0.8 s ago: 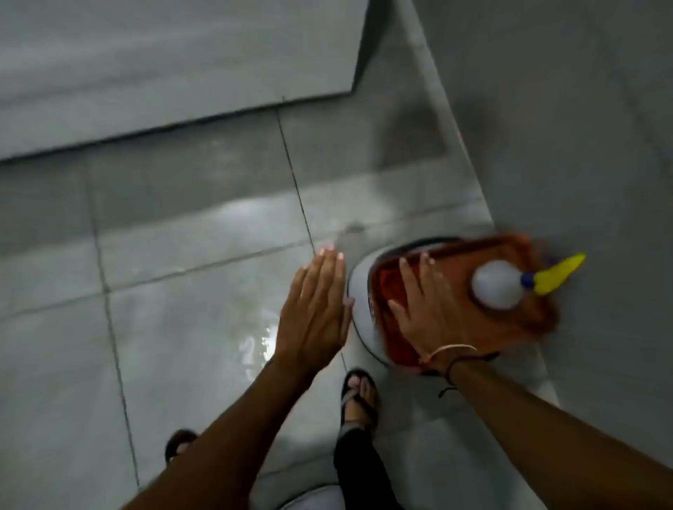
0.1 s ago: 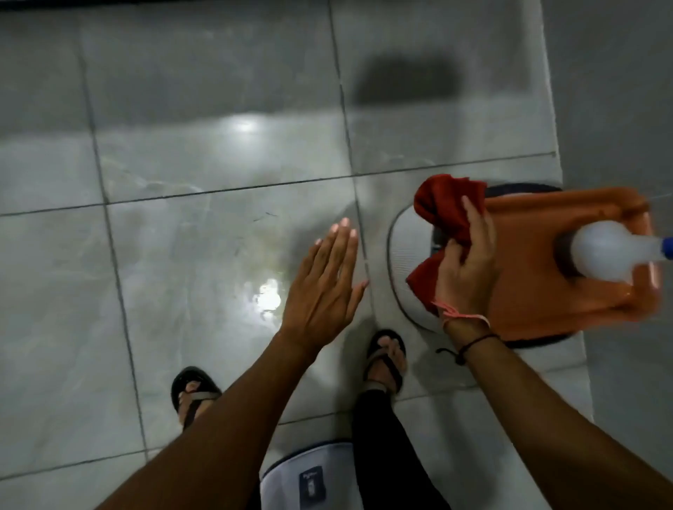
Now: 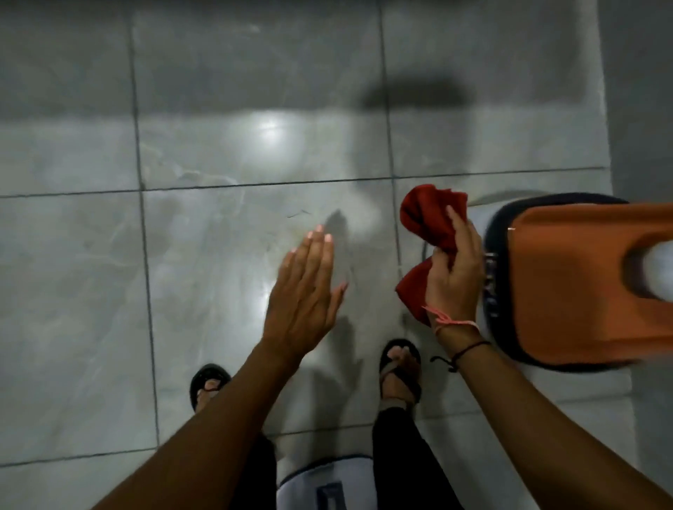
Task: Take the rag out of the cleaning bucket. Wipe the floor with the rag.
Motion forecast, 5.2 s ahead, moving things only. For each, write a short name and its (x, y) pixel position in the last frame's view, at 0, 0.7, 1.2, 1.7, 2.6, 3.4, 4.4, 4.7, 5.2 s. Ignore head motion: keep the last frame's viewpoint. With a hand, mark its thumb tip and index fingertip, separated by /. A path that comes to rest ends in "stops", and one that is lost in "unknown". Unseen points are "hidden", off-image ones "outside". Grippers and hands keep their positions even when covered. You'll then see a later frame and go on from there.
red rag: (431, 244) (268, 214) (287, 319) (281, 321) (289, 358) (324, 257) (346, 225) (279, 347) (252, 268)
left hand: (343, 280)/(323, 237) (209, 306)/(193, 283) (212, 307)/(200, 282) stops
right hand: (441, 253)/(450, 210) (261, 225)/(257, 200) (292, 324)/(275, 319) (284, 336)/(266, 320) (295, 361)/(274, 359) (328, 265)/(319, 247) (333, 227)/(345, 206) (289, 353)/(268, 353) (255, 282)/(237, 272)

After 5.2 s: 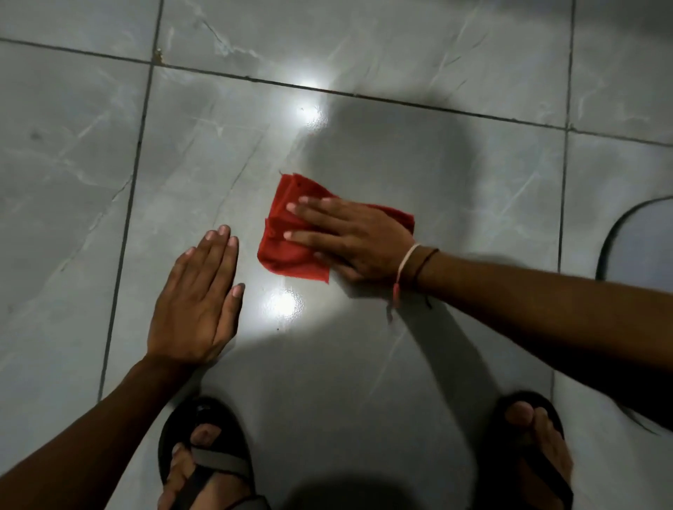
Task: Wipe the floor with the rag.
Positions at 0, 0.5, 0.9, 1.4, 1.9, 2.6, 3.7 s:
red rag: (318, 231) (318, 250) (324, 259) (296, 359) (337, 360) (315, 276) (413, 179)
right hand: (318, 257)/(292, 233) (318, 274)/(297, 244) (325, 281)/(302, 250) (305, 379)/(265, 355) (338, 389)/(310, 354) (303, 304)/(298, 258) (393, 189)/(400, 150)

